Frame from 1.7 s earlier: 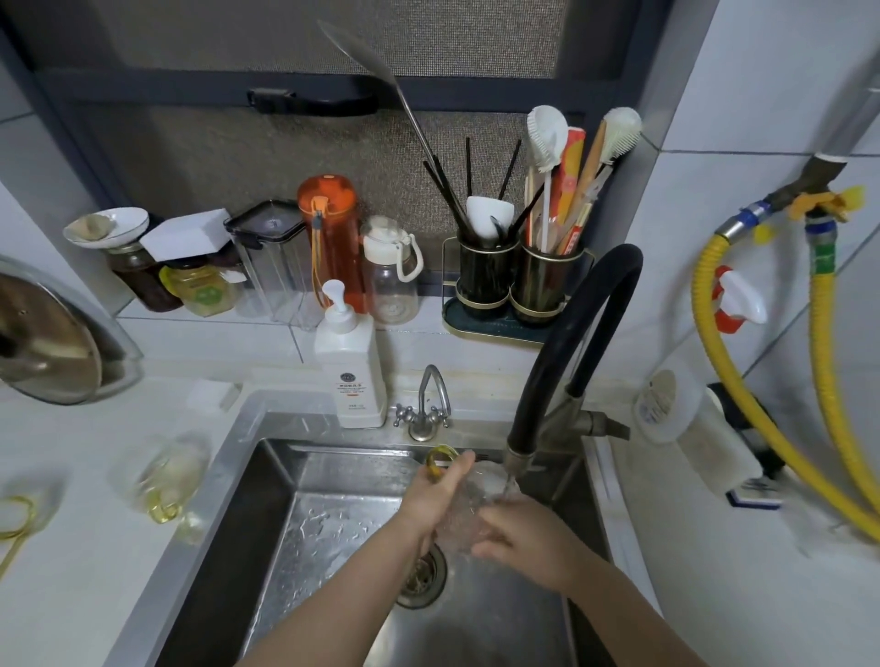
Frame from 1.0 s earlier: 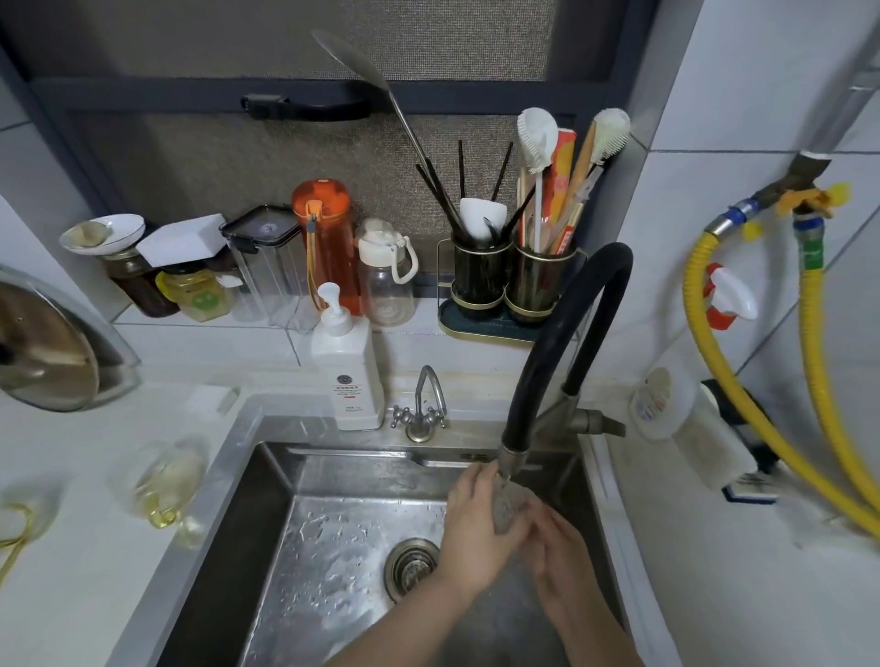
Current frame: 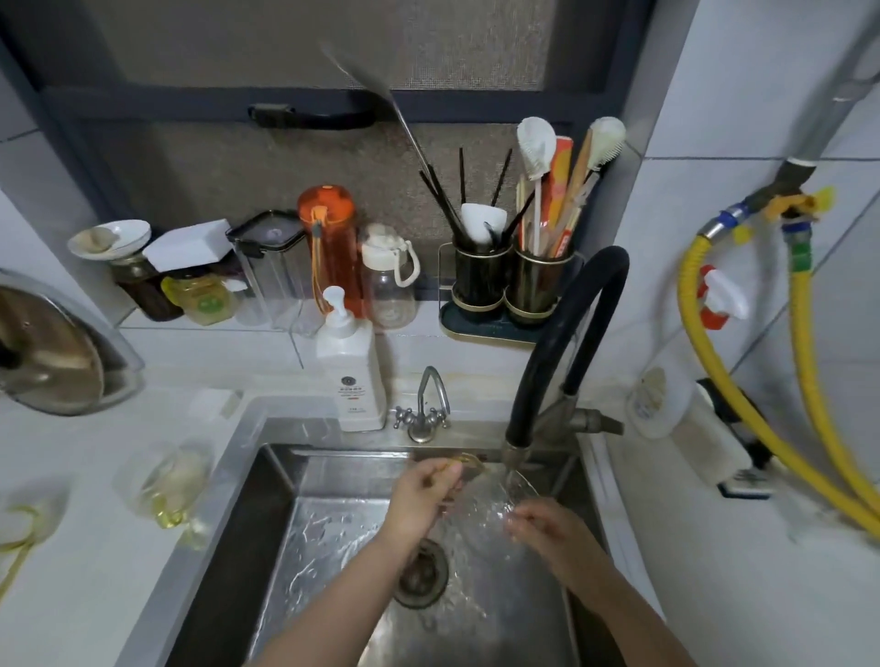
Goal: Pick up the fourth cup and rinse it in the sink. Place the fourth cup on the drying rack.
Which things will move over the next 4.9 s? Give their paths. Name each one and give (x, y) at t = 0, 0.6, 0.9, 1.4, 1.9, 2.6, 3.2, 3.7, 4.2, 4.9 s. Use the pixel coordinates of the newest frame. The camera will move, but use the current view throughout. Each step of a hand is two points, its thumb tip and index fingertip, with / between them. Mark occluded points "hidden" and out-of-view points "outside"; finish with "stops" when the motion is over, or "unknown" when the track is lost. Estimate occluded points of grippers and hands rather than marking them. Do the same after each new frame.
textured glass cup with gold handle: (491, 506) (493, 509) (488, 514) (510, 507) (511, 502) (478, 535) (467, 564) (420, 579) (199, 624) outside
left hand: (463, 462)/(466, 473) (455, 501)/(457, 502) (447, 517)/(450, 512) (474, 512)/(476, 512) (479, 511)/(482, 508) (471, 541)/(449, 491) (462, 620)/(421, 524) (393, 642)/(378, 567) outside/(114, 642) outside
right hand: (503, 521)/(505, 538) (493, 528)/(491, 527) (489, 544)/(501, 472) (527, 493)/(525, 466) (577, 454)/(585, 427) (477, 522)/(487, 489) (460, 635)/(491, 510) (418, 661)/(437, 540) outside/(182, 627) outside

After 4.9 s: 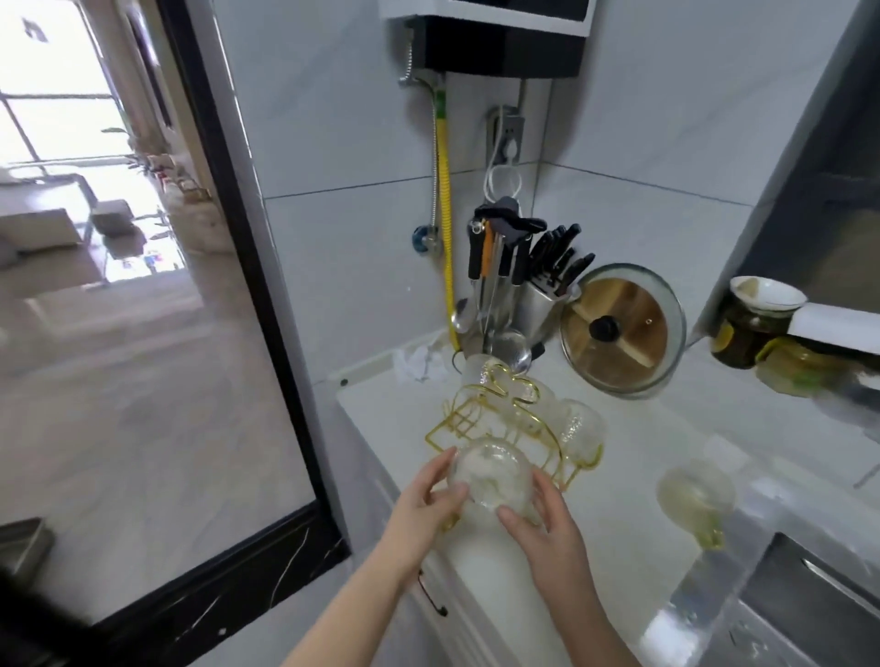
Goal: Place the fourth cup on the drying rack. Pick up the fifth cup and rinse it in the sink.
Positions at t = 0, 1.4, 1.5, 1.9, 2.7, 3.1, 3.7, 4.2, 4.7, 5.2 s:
textured glass cup with gold handle: (491, 477) (440, 430) (440, 431) (440, 432) (437, 419) (437, 419) (437, 419) hidden hidden hidden
textured glass cup with gold handle: (696, 499) (696, 499) (696, 499) (696, 499) (696, 499) (696, 499) (693, 497) (744, 530) outside outside
left hand: (468, 486)/(461, 449) (418, 404)/(422, 401) (417, 405)/(421, 403) (416, 411)/(415, 415) (499, 521)/(499, 514) (647, 529)/(647, 517) (698, 490)/(681, 455) (749, 527)/(752, 494) outside outside
right hand: (497, 514)/(512, 469) (440, 426)/(458, 423) (437, 428)/(456, 426) (437, 433)/(449, 432) (546, 543)/(551, 530) (699, 587)/(702, 578) (711, 520)/(714, 515) (763, 561)/(764, 549) outside outside

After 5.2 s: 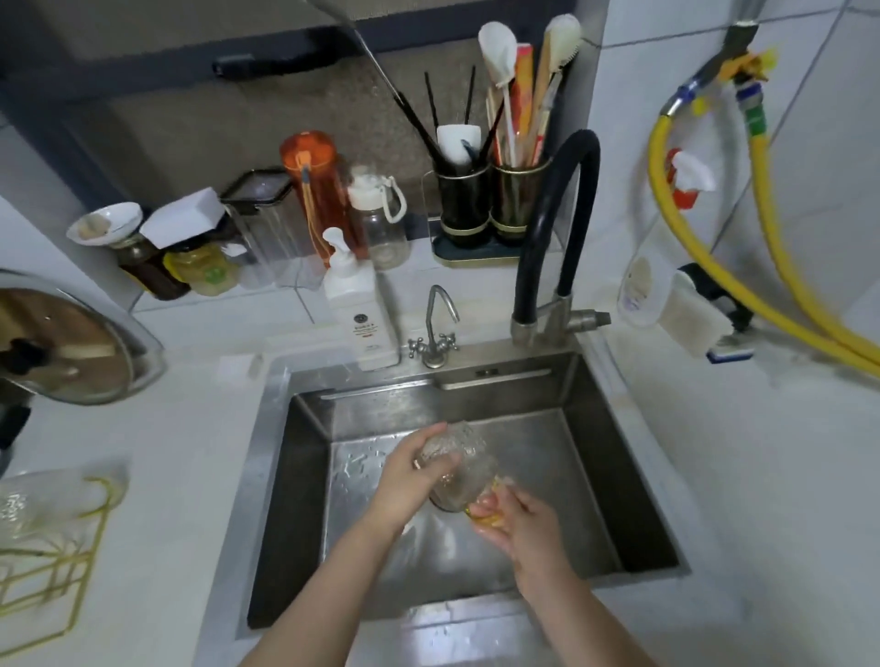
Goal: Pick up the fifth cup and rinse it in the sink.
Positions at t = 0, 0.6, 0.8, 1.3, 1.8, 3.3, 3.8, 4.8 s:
textured glass cup with gold handle: (458, 466) (455, 468) (457, 472) (488, 444) (520, 395) (507, 410) (511, 415) (524, 400)
left hand: (463, 456)/(453, 426) (473, 440)/(461, 416) (465, 449)/(454, 425) (504, 475)/(471, 403) (555, 406)/(510, 357) (518, 433)/(493, 382) (515, 422)/(493, 383) (513, 389)/(503, 369)
right hand: (496, 489)/(483, 494) (479, 497)/(467, 505) (483, 499)/(472, 510) (533, 463)/(519, 450) (585, 333)/(591, 343) (545, 419)/(540, 419) (543, 426)/(539, 432) (536, 426)/(532, 424)

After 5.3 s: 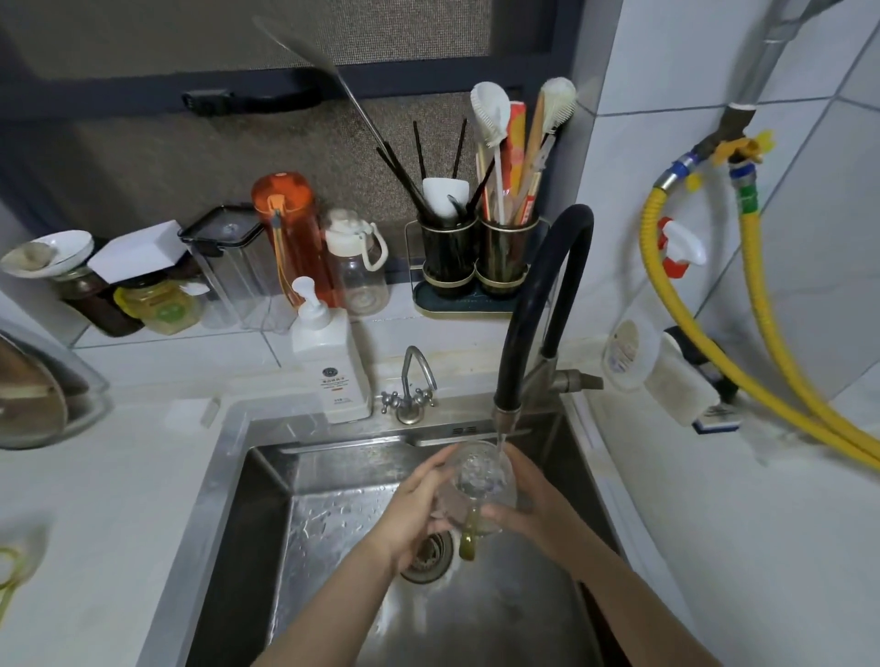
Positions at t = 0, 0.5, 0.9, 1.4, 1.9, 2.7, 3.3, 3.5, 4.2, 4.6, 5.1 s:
textured glass cup with gold handle: (476, 485) (485, 478) (439, 504) (418, 545) (408, 540) (502, 474) (530, 487) (517, 464) (469, 471) (480, 481) (485, 477)
left hand: (456, 466)/(466, 445) (466, 474)/(461, 456) (428, 484)/(410, 484) (439, 491)/(412, 484) (425, 482)/(419, 480) (468, 463)/(463, 470) (494, 459)/(492, 465) (480, 440)/(490, 441) (438, 460)/(439, 436) (450, 478)/(453, 454) (464, 447)/(465, 444)
right hand: (481, 511)/(483, 460) (465, 485)/(486, 445) (438, 496)/(465, 470) (443, 523)/(436, 530) (425, 516)/(416, 537) (495, 487)/(504, 453) (516, 511)/(529, 466) (511, 480)/(521, 439) (470, 483)/(475, 438) (477, 486)/(484, 449) (492, 474)/(487, 485)

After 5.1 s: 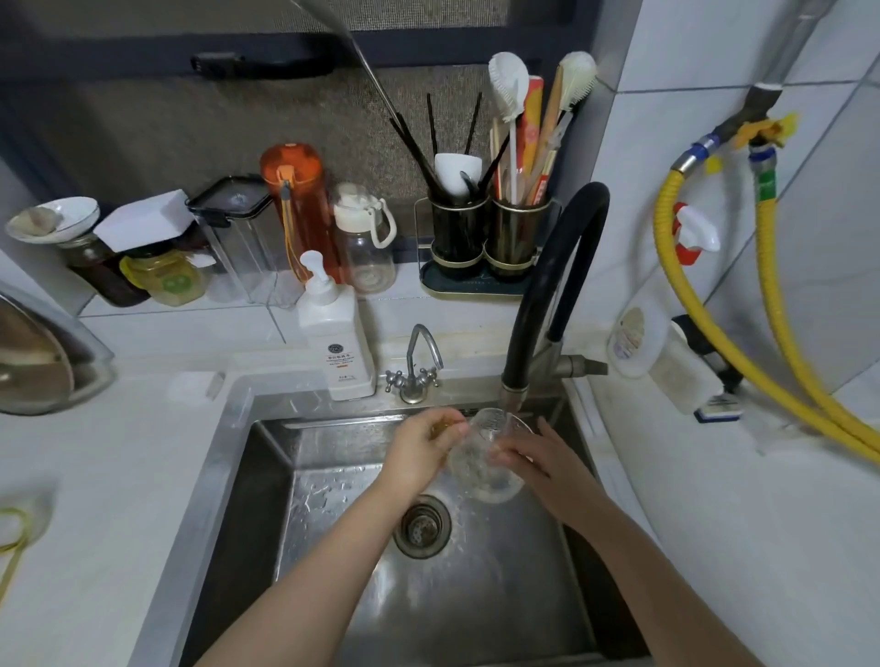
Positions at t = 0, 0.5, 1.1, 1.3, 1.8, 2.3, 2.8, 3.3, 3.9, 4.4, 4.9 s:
textured glass cup with gold handle: (488, 455) (475, 438) (485, 445) (480, 437) (487, 448) (486, 449) (479, 438) (487, 444) (484, 457) (469, 442) (481, 445)
left hand: (468, 426)/(469, 423) (481, 426)/(450, 390) (472, 411)/(464, 404) (487, 412)/(464, 394) (462, 412)/(468, 411) (476, 426)/(456, 410) (491, 427)/(465, 395) (468, 404)/(456, 405) (453, 423)/(465, 437) (457, 414)/(462, 411) (457, 405)/(481, 432)
right hand: (496, 453)/(490, 463) (487, 421)/(472, 416) (476, 462)/(465, 457) (482, 435)/(467, 430) (475, 467)/(464, 465) (490, 426)/(476, 437) (479, 417)/(458, 426) (472, 467)/(458, 455) (469, 492)/(460, 481) (460, 455)/(451, 440) (453, 481)/(440, 465)

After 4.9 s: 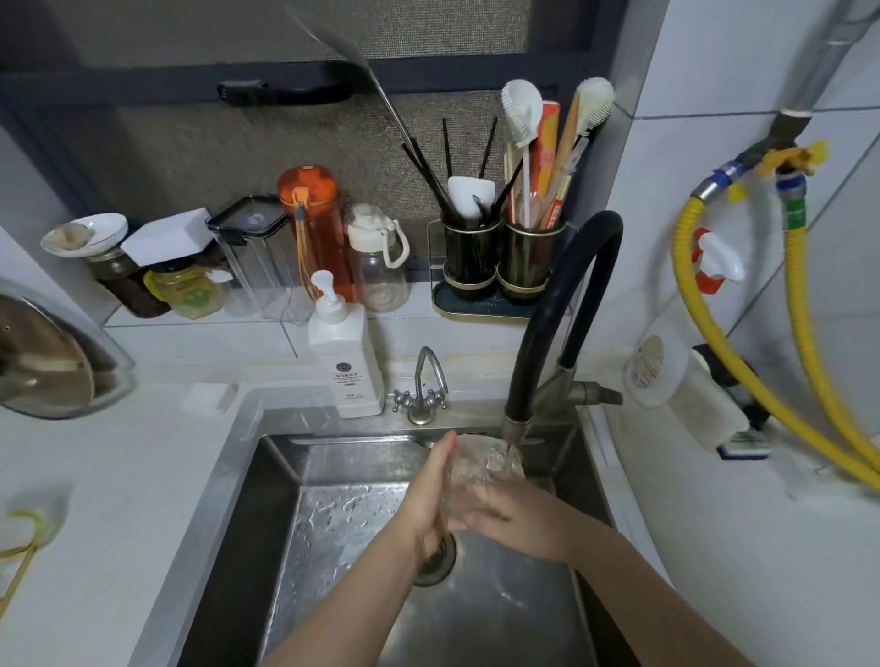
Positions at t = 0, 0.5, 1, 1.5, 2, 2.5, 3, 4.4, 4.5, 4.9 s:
textured glass cup with gold handle: (484, 474) (513, 482) (491, 478) (530, 486) (475, 468) (529, 483) (493, 493) (448, 551) (430, 570) (333, 616)
left hand: (461, 431)/(486, 460) (489, 435)/(513, 463) (474, 432)/(469, 432) (530, 450)/(540, 466) (494, 457)/(454, 407) (522, 430)/(522, 434) (491, 450)/(479, 444) (415, 490)/(428, 500) (399, 509)/(427, 522) (299, 576)/(330, 579)
right hand: (452, 513)/(441, 494) (493, 511)/(469, 453) (512, 481)/(495, 469) (554, 482)/(534, 490) (496, 449)/(484, 448) (544, 469)/(522, 454) (487, 513)/(489, 526) (448, 615)/(476, 506) (429, 630)/(463, 516) (324, 637)/(371, 563)

